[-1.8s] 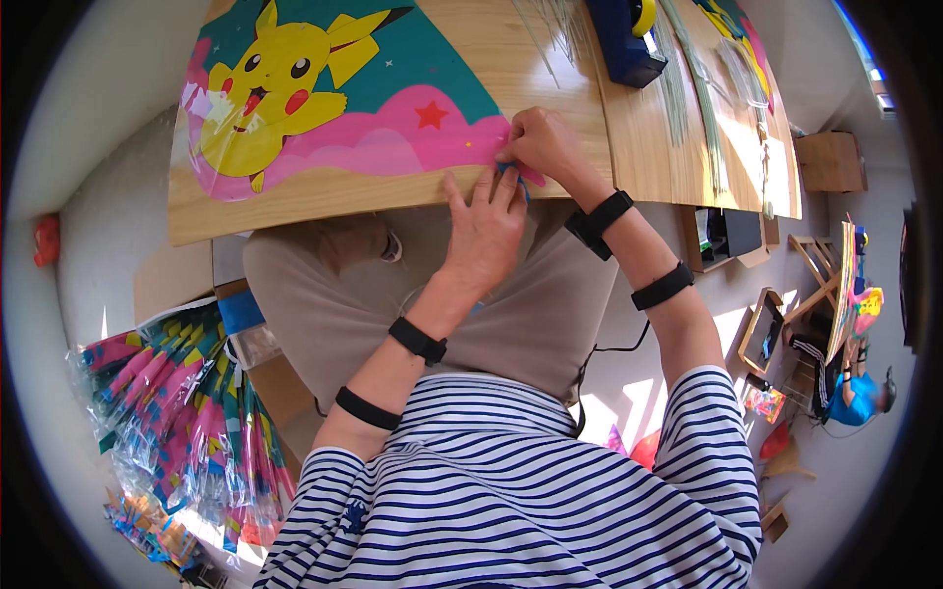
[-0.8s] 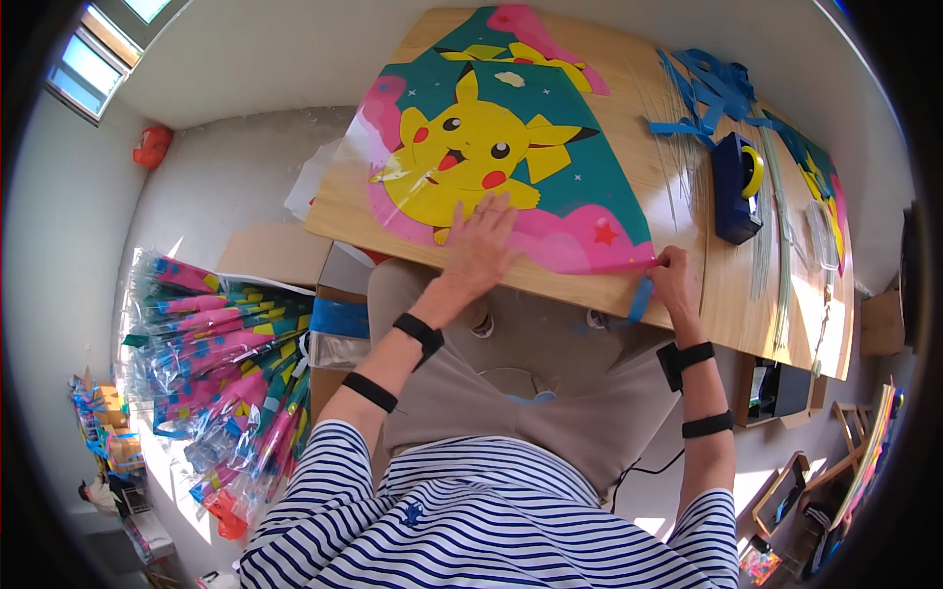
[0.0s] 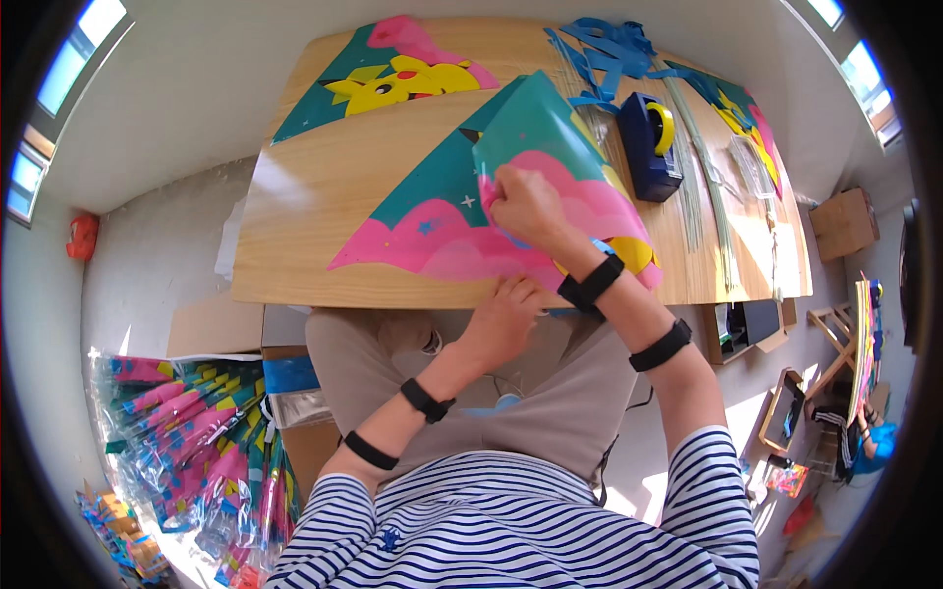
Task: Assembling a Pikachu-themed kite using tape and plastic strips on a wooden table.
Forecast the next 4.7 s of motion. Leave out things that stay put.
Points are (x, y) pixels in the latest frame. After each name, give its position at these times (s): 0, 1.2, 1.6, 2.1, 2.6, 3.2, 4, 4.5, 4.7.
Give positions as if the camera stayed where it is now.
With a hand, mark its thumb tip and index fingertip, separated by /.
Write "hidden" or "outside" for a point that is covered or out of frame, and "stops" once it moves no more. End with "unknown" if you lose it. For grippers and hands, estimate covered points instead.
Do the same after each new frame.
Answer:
blue plastic strip: (601, 247) (486, 295) stops
blue plastic strip: hidden (600, 61) (461, 223) (369, 338) (324, 331) (391, 335) (397, 381) stops
blue plastic strip: hidden hidden (459, 194) (428, 326) (419, 344) (374, 293) (587, 83) (619, 125) (623, 141)
left hand: (530, 326)/(540, 291) (434, 348)/(432, 324) (478, 304)/(461, 258) (349, 326)/(358, 331) (309, 317)/(328, 323) (402, 340)/(412, 346) (377, 412)/(377, 415) (387, 396)/(390, 399) (393, 395)/(397, 397)
right hand: (500, 196)/(505, 194) (594, 89)/(597, 84) (483, 287)/(467, 275) (503, 285)/(495, 265) (521, 274)/(514, 269) (411, 326)/(405, 320) outside (613, 21)/(620, 13) (606, 11)/outside

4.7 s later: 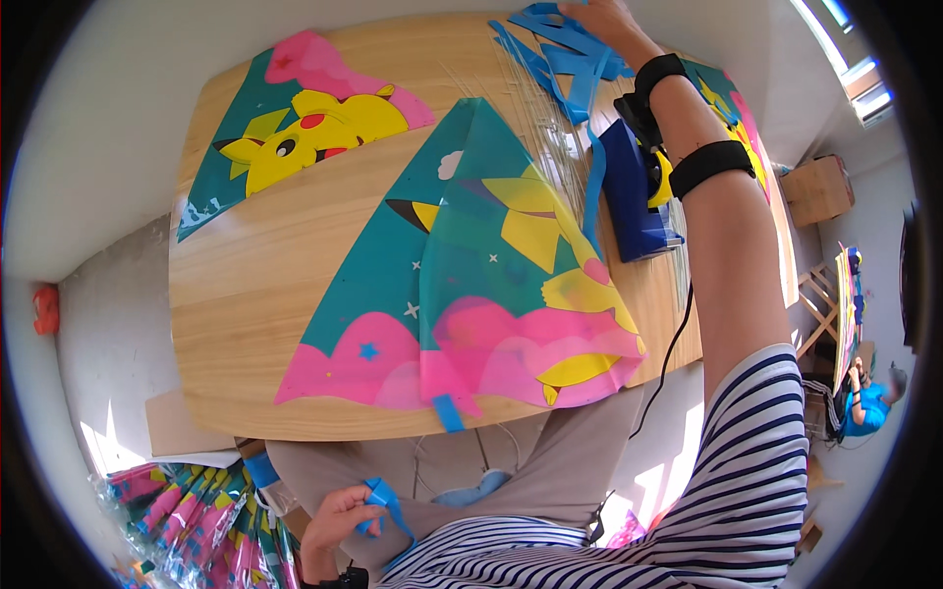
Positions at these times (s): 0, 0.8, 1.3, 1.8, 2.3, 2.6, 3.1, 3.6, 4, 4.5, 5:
blue plastic strip: (383, 501) (396, 488) (394, 485) (397, 487) (395, 490) (389, 500) (369, 539) (350, 547) (323, 569) (345, 565) (333, 557)
left hand: (379, 511)/(383, 510) (385, 511)/(387, 512) (384, 507)/(385, 508) (390, 509)/(391, 510) (393, 511)/(394, 510) (385, 506)/(388, 506) (347, 525)/(353, 523) (344, 552)/(347, 551) (320, 569)/(319, 559) (341, 561)/(350, 545) (334, 555)/(328, 552)
right hand: outside (589, 49)/(580, 29) (608, 71)/(604, 42) (585, 155)/(579, 141) (590, 31)/outside (603, 112)/(614, 96) (391, 445)/(406, 443) (344, 509)/(345, 507) (345, 507)/(337, 505) (343, 559)/(337, 564) (347, 502)/(343, 513)

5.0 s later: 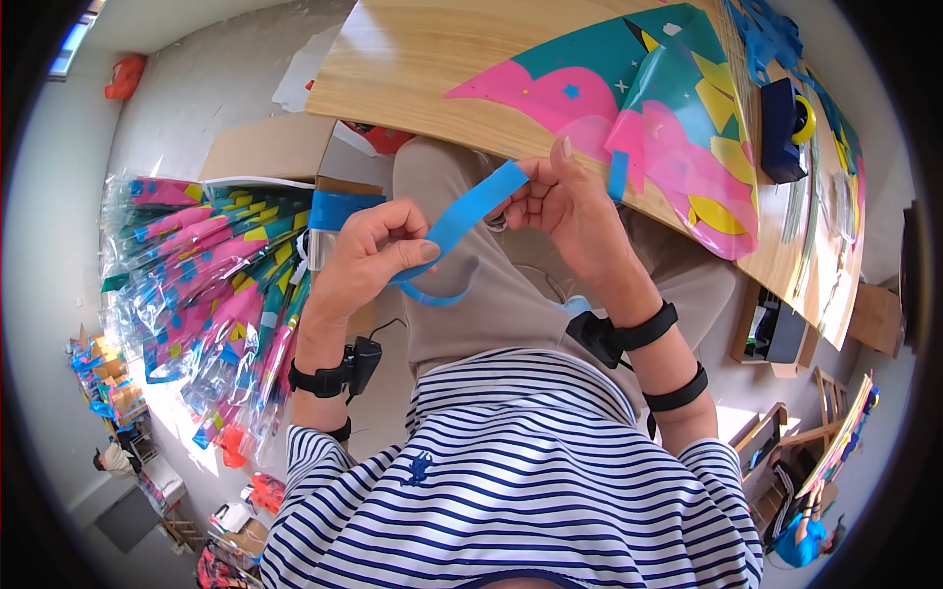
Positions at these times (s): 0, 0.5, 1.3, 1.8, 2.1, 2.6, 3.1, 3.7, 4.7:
blue plastic strip: (435, 247) (418, 247) (463, 154) (471, 150) (473, 151) (402, 232) (442, 267) stops
left hand: (434, 250)/(422, 249) (458, 199)/(460, 186) (468, 148)/(465, 159) (472, 147)/(470, 159) (476, 147)/(472, 161) (482, 168)/(489, 141) (481, 169)/(490, 144) (482, 175)/(491, 146) (481, 177)/(488, 153)
right hand: (543, 149)/(505, 180) (485, 160)/(482, 165) (526, 187)/(539, 136) (504, 176)/(508, 124) (498, 181)/(496, 131) (502, 182)/(496, 131) (505, 182)/(496, 132) (504, 182)/(494, 131) (514, 177)/(496, 132)

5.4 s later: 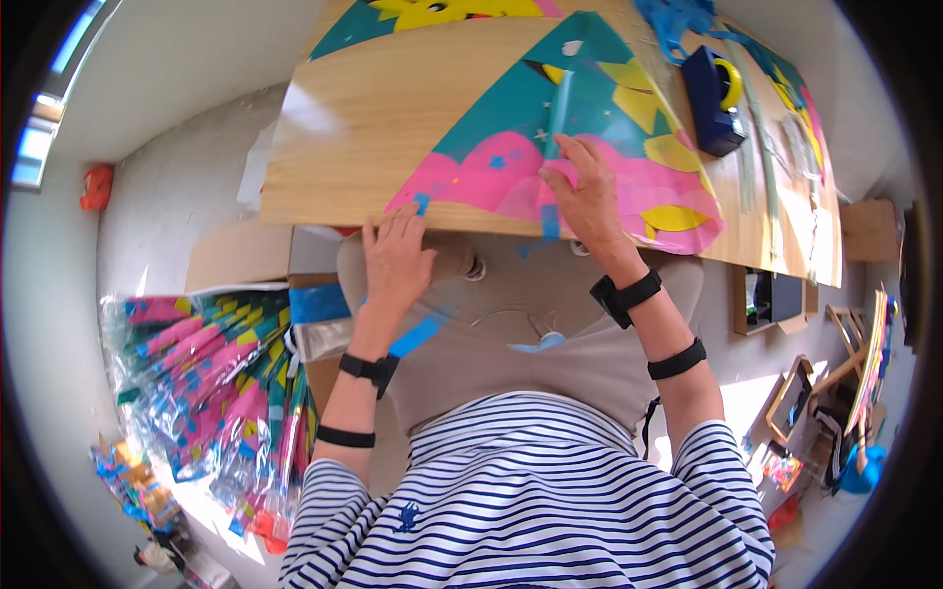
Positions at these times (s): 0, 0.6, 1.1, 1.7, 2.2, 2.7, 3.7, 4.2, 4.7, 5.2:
blue plastic strip: (415, 336) (402, 337) (402, 338) (402, 340) (399, 339) (401, 341) (408, 341) (367, 318) stops
right hand: (545, 174)/(557, 138) (734, 119)/(731, 122) (741, 123)/(740, 131) (735, 119)/(734, 127) (728, 139)/(725, 137) (729, 151)/(726, 154) (695, 118)/(694, 125) (440, 184)/(449, 175) stops

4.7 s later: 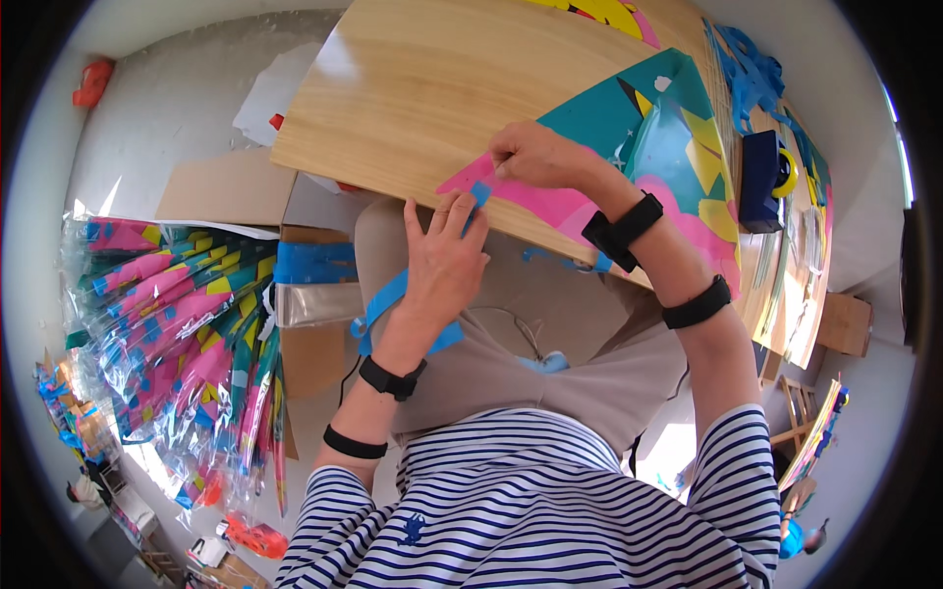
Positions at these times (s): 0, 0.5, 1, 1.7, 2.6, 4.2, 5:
Pikachu kite sheet: (648, 152) (648, 152) (648, 152) (648, 152) (645, 155) (641, 177) (628, 160)
blue plastic strip: (382, 302) (379, 305) (374, 307) (372, 309) (372, 307) (417, 326) (420, 254)
left hand: (482, 256)/(484, 214) (472, 258)/(483, 214) (468, 258)/(479, 215) (467, 256)/(482, 216) (465, 256)/(479, 216) (463, 253)/(480, 213) (550, 218)/(561, 178)
right hand: (500, 176)/(506, 167) (499, 174)/(506, 164) (494, 177)/(499, 170) (497, 172)/(505, 169) (497, 175)/(493, 171) (495, 155)/(517, 157) (610, 209)/(633, 207)

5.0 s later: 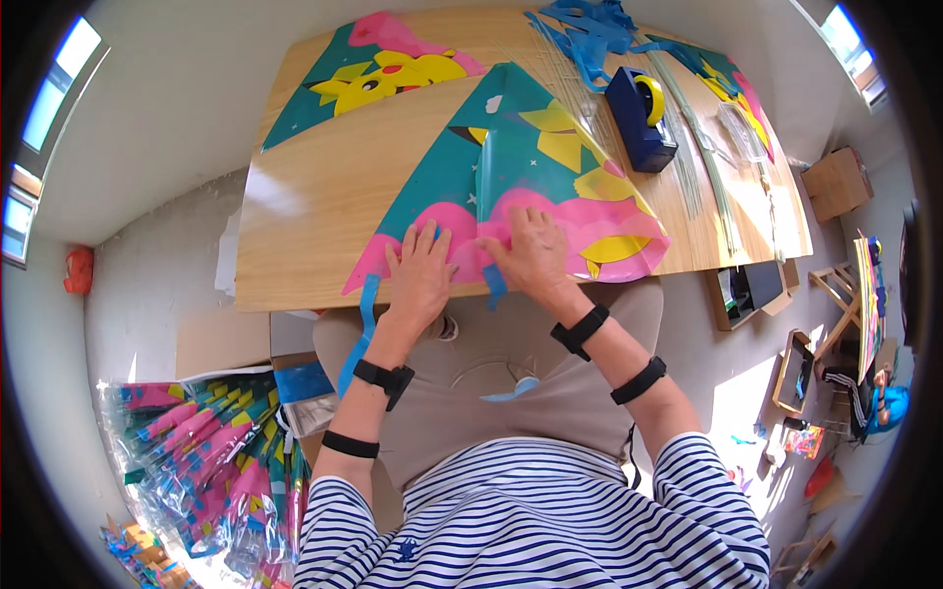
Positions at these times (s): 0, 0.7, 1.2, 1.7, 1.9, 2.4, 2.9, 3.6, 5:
Pikachu kite sheet: (508, 184) (458, 175) (465, 188) (467, 192) (467, 195) (487, 219) (456, 170) (450, 165) (458, 150)
blue plastic strip: (494, 286) (608, 233) (644, 214) (630, 256) (627, 255) (630, 256) (622, 229) stops
blue plastic strip: (359, 342) (301, 345) (269, 287) (309, 316) (308, 312) (355, 347) (363, 323) (326, 232) (326, 232)
left hand: (451, 270)/(445, 234) (314, 226)/(300, 203) (367, 210)/(345, 181) (327, 180)/(313, 167) (325, 185)/(313, 174) (325, 201)/(312, 196) (288, 163)/(277, 164) (322, 203)/(317, 186) (375, 271)/(370, 251)
right hand: (493, 238)/(514, 224) (647, 134)/(648, 129) (521, 157)/(551, 135) (541, 120)/(550, 93) (550, 117)/(553, 107) (590, 137)/(588, 134) (556, 84)/(557, 81) (594, 67)/(591, 65) (606, 30)/(601, 42)

